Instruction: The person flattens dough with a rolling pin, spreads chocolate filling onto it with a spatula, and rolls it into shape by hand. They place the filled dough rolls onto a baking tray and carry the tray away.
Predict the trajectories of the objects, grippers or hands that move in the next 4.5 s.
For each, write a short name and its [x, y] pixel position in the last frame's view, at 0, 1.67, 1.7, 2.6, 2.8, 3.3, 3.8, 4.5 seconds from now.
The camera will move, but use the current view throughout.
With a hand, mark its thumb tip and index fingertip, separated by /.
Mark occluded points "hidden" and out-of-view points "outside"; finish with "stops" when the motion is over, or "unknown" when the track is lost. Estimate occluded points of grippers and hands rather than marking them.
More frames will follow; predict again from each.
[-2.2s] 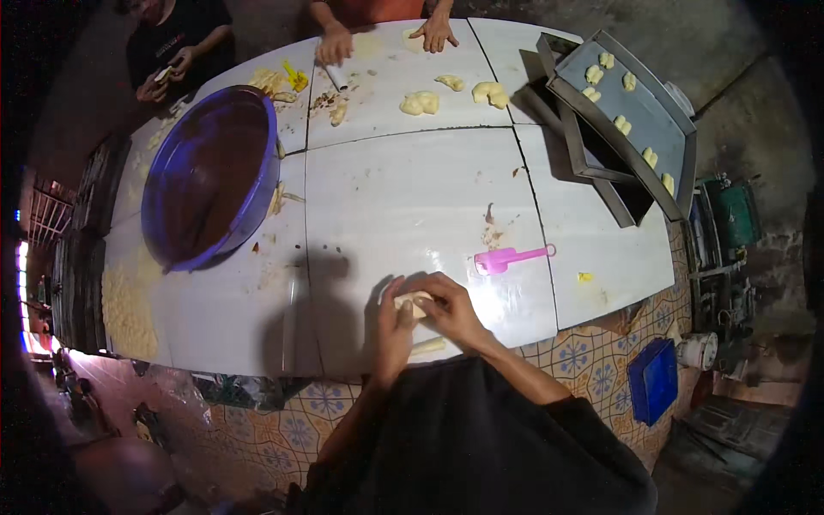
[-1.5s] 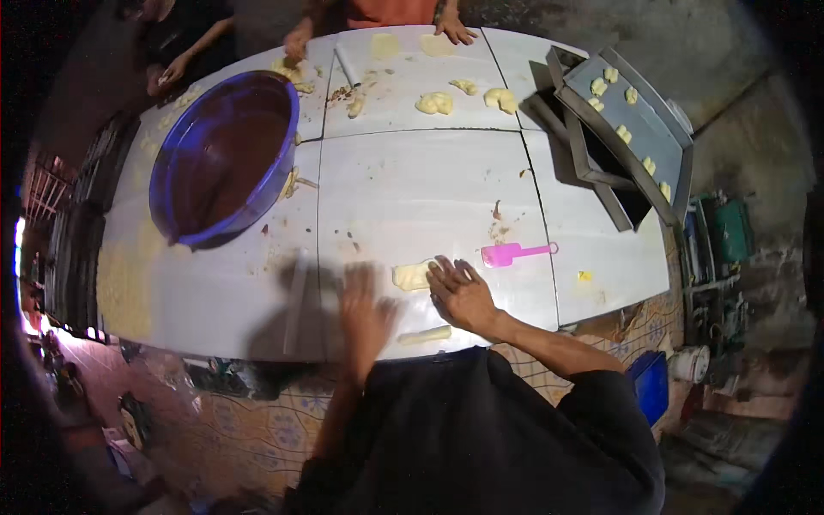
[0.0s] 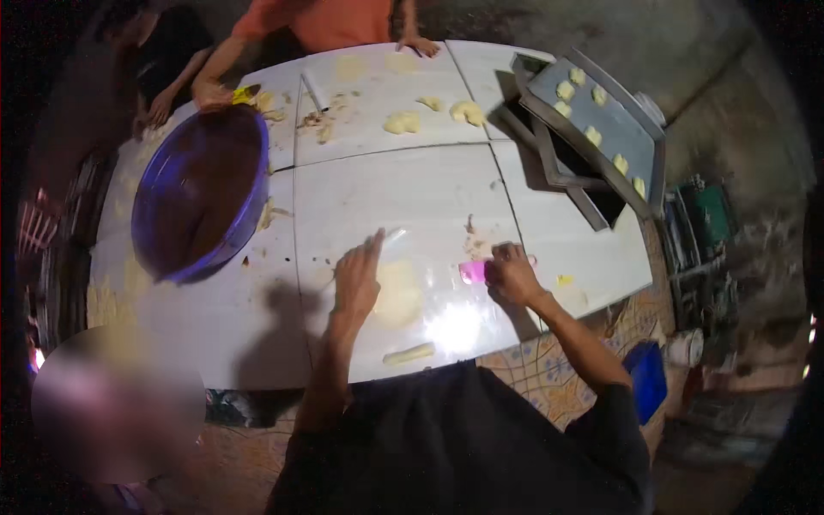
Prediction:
white rolling pin: [373, 251] [280, 350] [280, 355] [281, 359] [278, 344] [266, 322] stops
pink plastic spatula: [482, 272] [420, 304] [420, 305] [509, 263] stops
dough piece with chocolate filling: [397, 292] [397, 292] [397, 292] [397, 292] [397, 292] [396, 293] [399, 289] [386, 268]
thin banana strip: [279, 211] [279, 211] [279, 211] [285, 215] [279, 224] [396, 308] hidden hidden
left hand: [371, 263]/[378, 230] [281, 351]/[268, 336] [280, 350]/[267, 335] [287, 355]/[272, 342] [288, 340]/[275, 324] [397, 325]/[396, 310] [390, 297]/[389, 288] [371, 234]/[344, 215]
right hand: [491, 278]/[490, 251] [426, 317]/[411, 294] [431, 322]/[416, 298] [305, 223]/[307, 214] [297, 229]/[290, 224] [416, 313]/[403, 307] [422, 286]/[413, 278] [386, 228]/[391, 208]

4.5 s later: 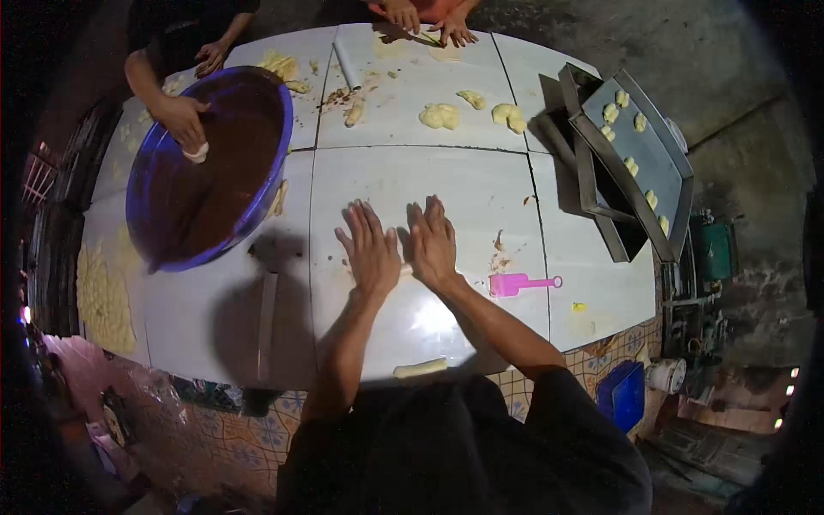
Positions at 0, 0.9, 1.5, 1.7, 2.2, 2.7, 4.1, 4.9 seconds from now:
dough piece with chocolate filling: [404, 270] [406, 365] [698, 201] [702, 132] [634, 138] stops
slim dough roll: [420, 368] [409, 376] [696, 200] [699, 130] [629, 136] stops
left hand: [392, 230]/[365, 205] [388, 362]/[383, 336] [372, 318]/[370, 304] [369, 327]/[366, 321] [362, 344]/[361, 330] [347, 327]/[338, 308] [168, 378]/[169, 366] [126, 310]/[123, 313]
right hand: [411, 227]/[417, 205] [415, 370]/[399, 352] [696, 196]/[700, 182] [702, 125]/[707, 122] [620, 244]/[628, 225] [534, 323]/[545, 309] [251, 358]/[239, 341] [119, 266]/[123, 262]

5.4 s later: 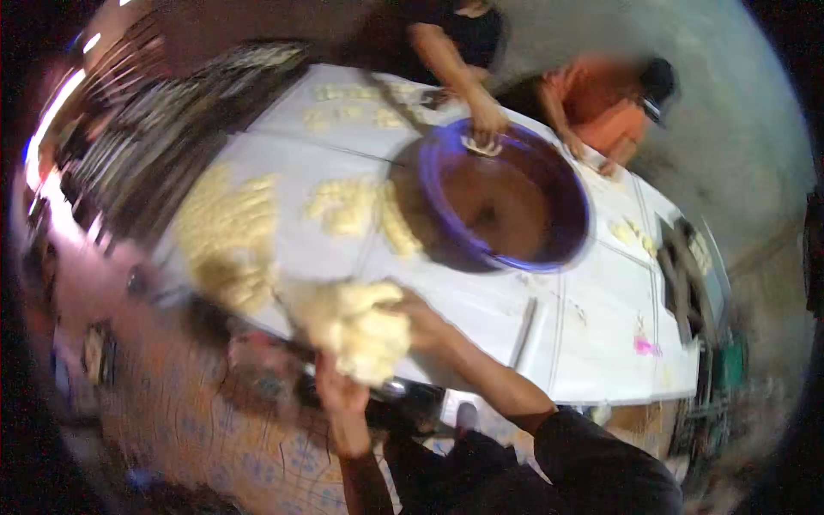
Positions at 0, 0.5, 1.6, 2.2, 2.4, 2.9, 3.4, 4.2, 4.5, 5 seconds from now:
large clump of dough balls: [358, 328] [568, 363] [553, 352] [549, 344] [558, 342] [538, 347] [540, 354] [550, 343] [532, 351] [539, 351]
small oval dough piece: hidden hidden [663, 281] [619, 275] stops
small dough piece: hidden hidden hidden [606, 309] [632, 287] [634, 293] stops
long tapered dough piece: hidden hidden hidden hidden hidden [624, 307] [615, 309] [612, 282] stops
round dough piece: hidden hidden hidden hidden hidden [610, 323] [577, 344] [613, 302] stops
teardrop dough piece: hidden hidden hidden hidden hidden hidden hidden hidden [608, 321] [600, 285]
left hand: [323, 352]/[330, 332] [534, 382]/[516, 352] [555, 317]/[549, 310] [555, 343]/[558, 312] [562, 340]/[558, 311] [556, 360]/[550, 323] [582, 345]/[578, 328] [553, 341]/[552, 316] [540, 348]/[541, 313] [540, 322]/[538, 303]
right hand: [377, 301]/[366, 285] [572, 338]/[560, 321] [661, 282]/[664, 269] [613, 304]/[610, 299] [633, 296]/[633, 282] [630, 302]/[636, 291] [642, 300]/[645, 285] [565, 329]/[567, 313] [610, 311]/[616, 302] [554, 319]/[551, 308]

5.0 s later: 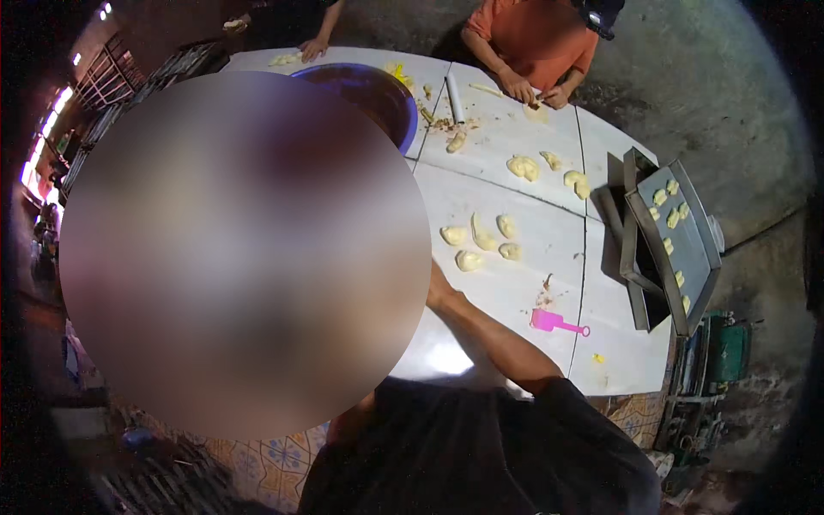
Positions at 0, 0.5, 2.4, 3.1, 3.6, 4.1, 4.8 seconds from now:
large clump of dough balls: [366, 311] [369, 312] [374, 326] [359, 325] [359, 325] [371, 312] [371, 323]
small round dough piece: hidden [539, 268] [567, 282] stops
left hand: [387, 279]/[381, 255] [383, 268]/[380, 251] [385, 302]/[385, 293] [485, 313]/[472, 270] [449, 301]/[449, 298] [367, 286]/[353, 273] [366, 291]/[364, 274]
right hand: [402, 277]/[399, 262] [534, 271]/[534, 260] [429, 295]/[431, 269] [482, 293]/[478, 282] [523, 271]/[535, 255] [513, 243]/[517, 224] [555, 231]/[557, 223]

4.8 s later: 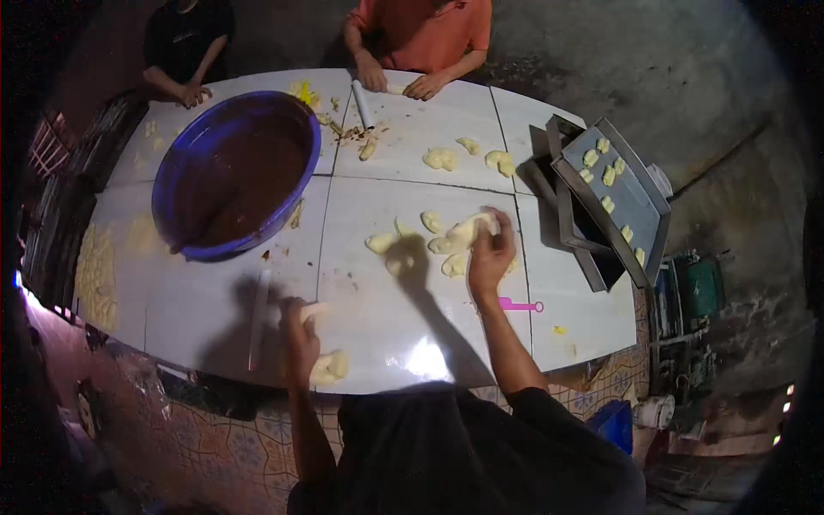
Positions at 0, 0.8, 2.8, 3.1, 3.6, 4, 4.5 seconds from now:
large clump of dough balls: [322, 348] [327, 356] [315, 359] [315, 359] [315, 359] [316, 355] [306, 362]
soft pale dough piece: hidden hidden [337, 363] [337, 363] [338, 362] [340, 361] [390, 288]
left hand: [310, 317]/[304, 301] [316, 333]/[309, 321] [306, 344]/[273, 327] [386, 340]/[381, 331] [351, 324]/[342, 286] [320, 367]/[311, 345] [308, 369]/[292, 353]
right hand: [478, 219]/[479, 209] [399, 258]/[393, 247] [436, 269]/[434, 257] [400, 294]/[395, 277] [386, 306]/[384, 290] [353, 354]/[337, 334] [383, 320]/[373, 302]

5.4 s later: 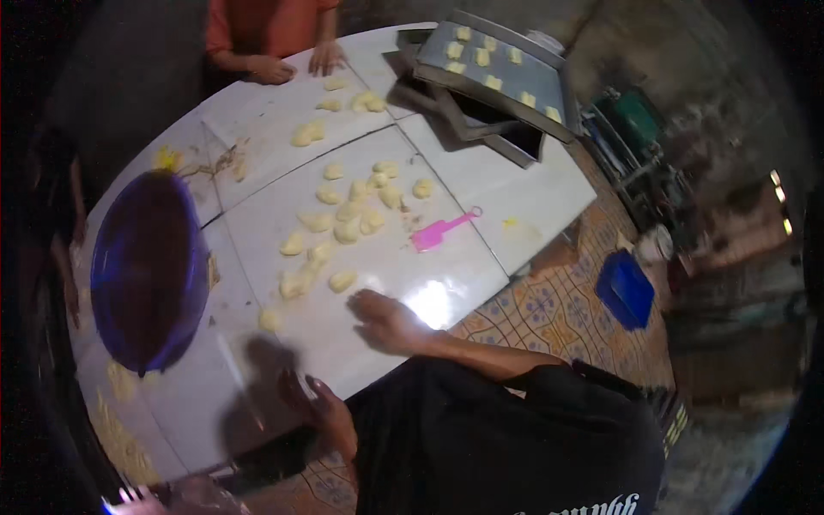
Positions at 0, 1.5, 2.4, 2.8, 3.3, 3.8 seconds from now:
white rolling pin: [241, 380] [241, 380] [241, 380] [241, 380] [243, 364] [381, 307]
soft pale dough piece: [341, 279] hidden [390, 308] [395, 317] [383, 299] [381, 302]
left hand: [310, 376]/[284, 371] [309, 355]/[300, 344] [384, 307]/[377, 301] [402, 320]/[374, 294] [257, 380]/[231, 382] [355, 330]/[358, 310]
right hand: [368, 322]/[357, 298] [372, 369]/[350, 353] [390, 294]/[381, 289] [402, 323]/[383, 297] [409, 312]/[397, 293] [404, 300]/[397, 282]

